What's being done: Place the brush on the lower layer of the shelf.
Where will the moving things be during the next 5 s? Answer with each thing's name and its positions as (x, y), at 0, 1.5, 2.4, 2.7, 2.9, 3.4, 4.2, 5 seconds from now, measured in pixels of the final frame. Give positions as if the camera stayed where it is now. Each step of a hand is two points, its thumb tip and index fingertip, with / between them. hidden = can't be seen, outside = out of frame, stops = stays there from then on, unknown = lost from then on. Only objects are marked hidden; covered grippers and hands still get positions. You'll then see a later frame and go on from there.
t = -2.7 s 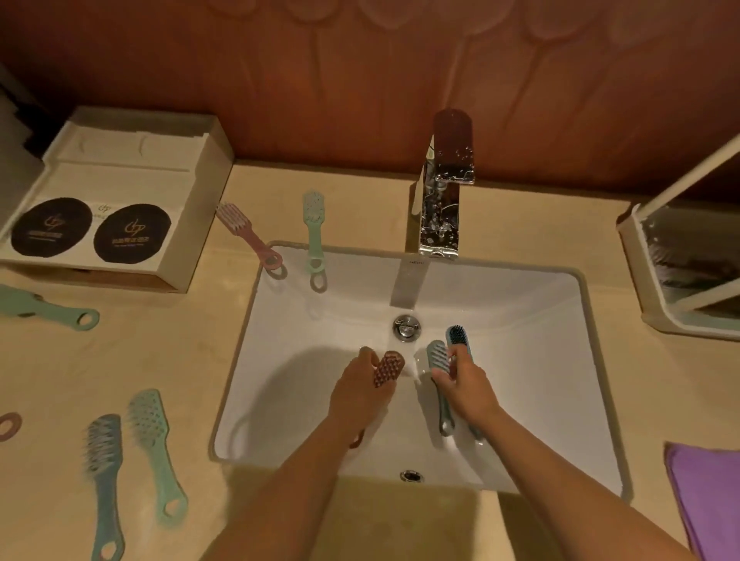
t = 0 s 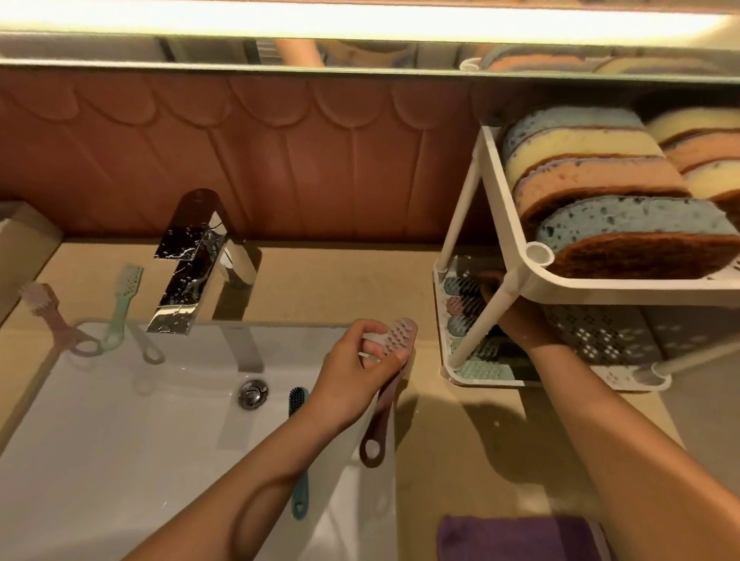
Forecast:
pink scrub brush: (385, 391) (561, 363) (566, 384) stops
pink scrub brush: (58, 320) (58, 320) (58, 320) (58, 320) (58, 320) (58, 320) (58, 320) (27, 332)
mint green scrub brush: (123, 305) (123, 305) (123, 305) (123, 305) (123, 305) (123, 305) (123, 305) (82, 307)
left hand: (403, 346)/(392, 326) (486, 332)/(481, 318) (472, 352)/(455, 326) (394, 429)/(392, 414) (282, 468)/(287, 454) outside/(8, 475) (51, 341)/(88, 354) (20, 331)/(9, 352)
right hand: (473, 286)/(484, 286) (561, 360)/(552, 339) (527, 383)/(512, 364) (410, 428)/(399, 408) (302, 460)/(296, 440) (81, 472)/(91, 465) (95, 335)/(115, 344) (81, 326)/(66, 337)

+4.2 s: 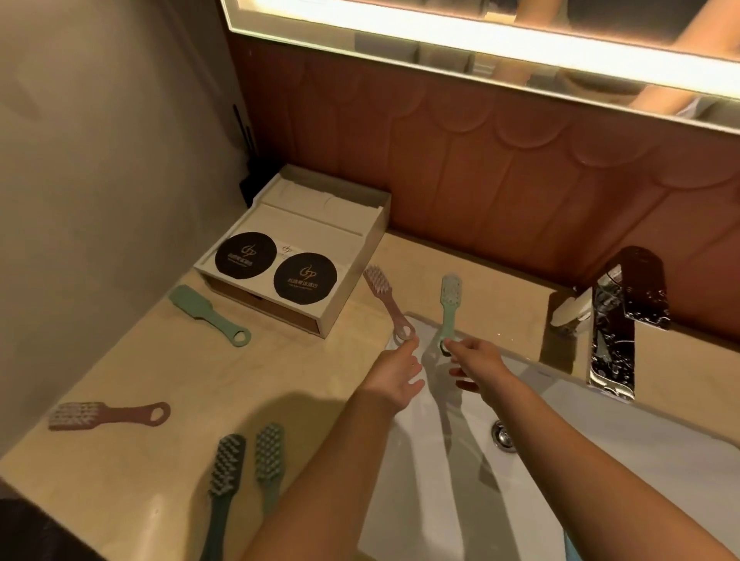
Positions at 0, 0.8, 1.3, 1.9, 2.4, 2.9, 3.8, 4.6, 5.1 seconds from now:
pink scrub brush: (390, 304) (395, 317) (430, 379) (578, 479) outside outside outside outside outside
mint green scrub brush: (449, 312) (458, 316) (500, 369) outside outside outside outside outside outside
left hand: (422, 336)/(417, 350) (410, 321)/(417, 342) (444, 409)/(454, 407) (635, 559)/(609, 546) outside outside outside outside outside
right hand: (443, 340)/(448, 352) (459, 335)/(456, 344) (525, 410)/(508, 420) outside outside outside outside outside outside

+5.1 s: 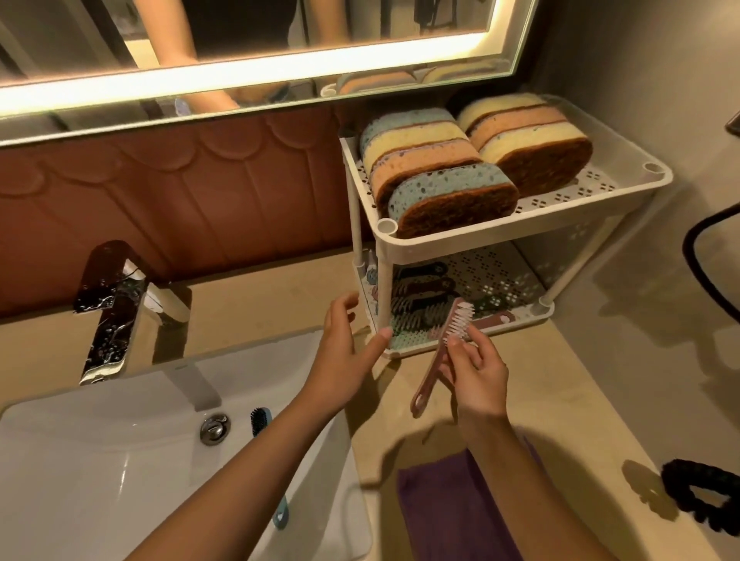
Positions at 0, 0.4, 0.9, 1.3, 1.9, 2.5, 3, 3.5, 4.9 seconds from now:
pink scrub brush: (441, 354) (468, 285) (442, 287) (436, 290) (440, 296) stops
left hand: (389, 325)/(363, 290) (395, 297)/(394, 288) (396, 299)/(390, 298) (394, 296)/(392, 286) (365, 386)/(365, 378) (65, 538)/(97, 505) outside outside outside
right hand: (448, 338)/(458, 322) (472, 292)/(473, 274) (446, 283)/(440, 270) (445, 289)/(432, 274) (386, 353)/(375, 332) (157, 489)/(146, 476) outside outside outside

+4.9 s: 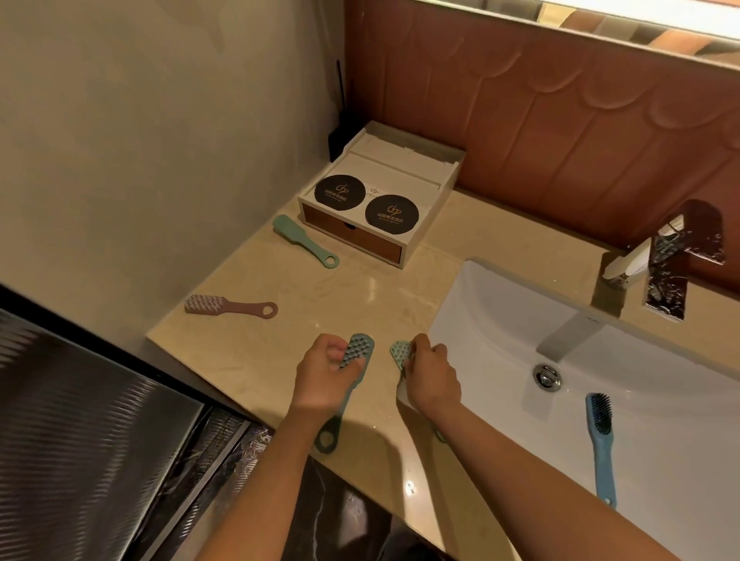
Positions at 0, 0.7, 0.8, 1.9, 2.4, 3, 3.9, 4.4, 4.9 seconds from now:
grey-blue scrub brush: (346, 387) (477, 411) (512, 418) outside outside outside outside outside outside
mint green scrub brush: (407, 364) (538, 394) (569, 404) outside outside outside hidden hidden hidden
left hand: (362, 357)/(349, 348) (483, 365)/(474, 355) (512, 366)/(502, 358) outside outside outside outside outside outside
right hand: (413, 362)/(416, 349) (558, 364)/(553, 348) (591, 374)/(579, 358) outside outside outside outside outside outside

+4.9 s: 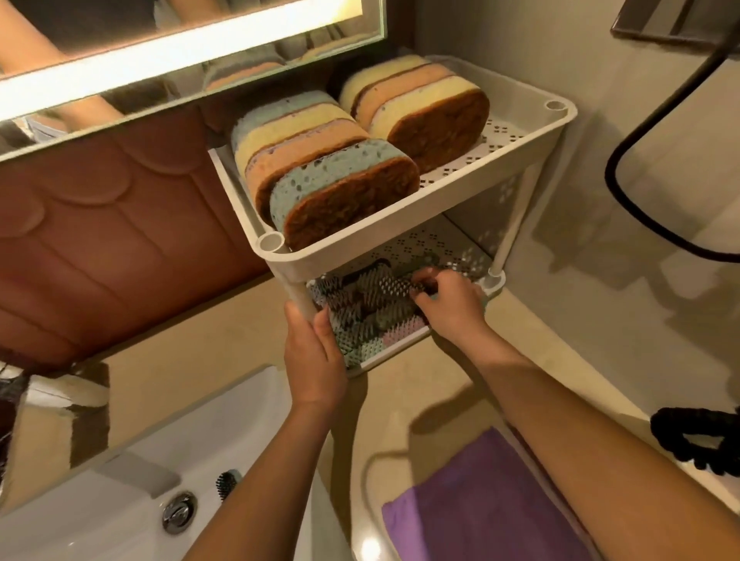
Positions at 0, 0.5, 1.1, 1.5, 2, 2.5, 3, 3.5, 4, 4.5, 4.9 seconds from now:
grey-blue scrub brush: (409, 288) (376, 263) (365, 268) (372, 264) (372, 264) hidden hidden hidden hidden hidden hidden
left hand: (319, 309)/(316, 304) (317, 308)/(317, 301) (324, 306)/(316, 295) (325, 306)/(320, 288) (285, 440)/(287, 443) outside outside outside outside outside outside
right hand: (410, 288)/(409, 281) (377, 249)/(376, 242) (373, 251)/(370, 245) (388, 304)/(376, 298) (317, 427)/(308, 419) outside outside outside outside outside outside

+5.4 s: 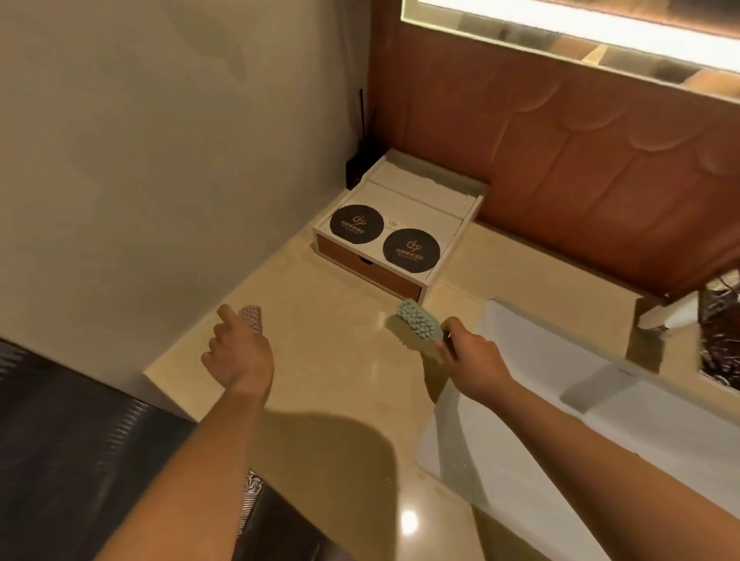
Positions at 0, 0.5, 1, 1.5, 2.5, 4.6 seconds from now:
pink scrub brush: (253, 330) (297, 352) (372, 356) (598, 448) outside hidden
mint green scrub brush: (429, 329) (478, 351) (504, 363) (688, 489) outside hidden
left hand: (250, 336)/(223, 316) (309, 341)/(276, 339) (396, 348)/(379, 334) (650, 441)/(638, 426) outside outside
right hand: (432, 337)/(435, 333) (487, 362)/(493, 361) (511, 377)/(511, 381) (694, 494)/(682, 487) outside unknown

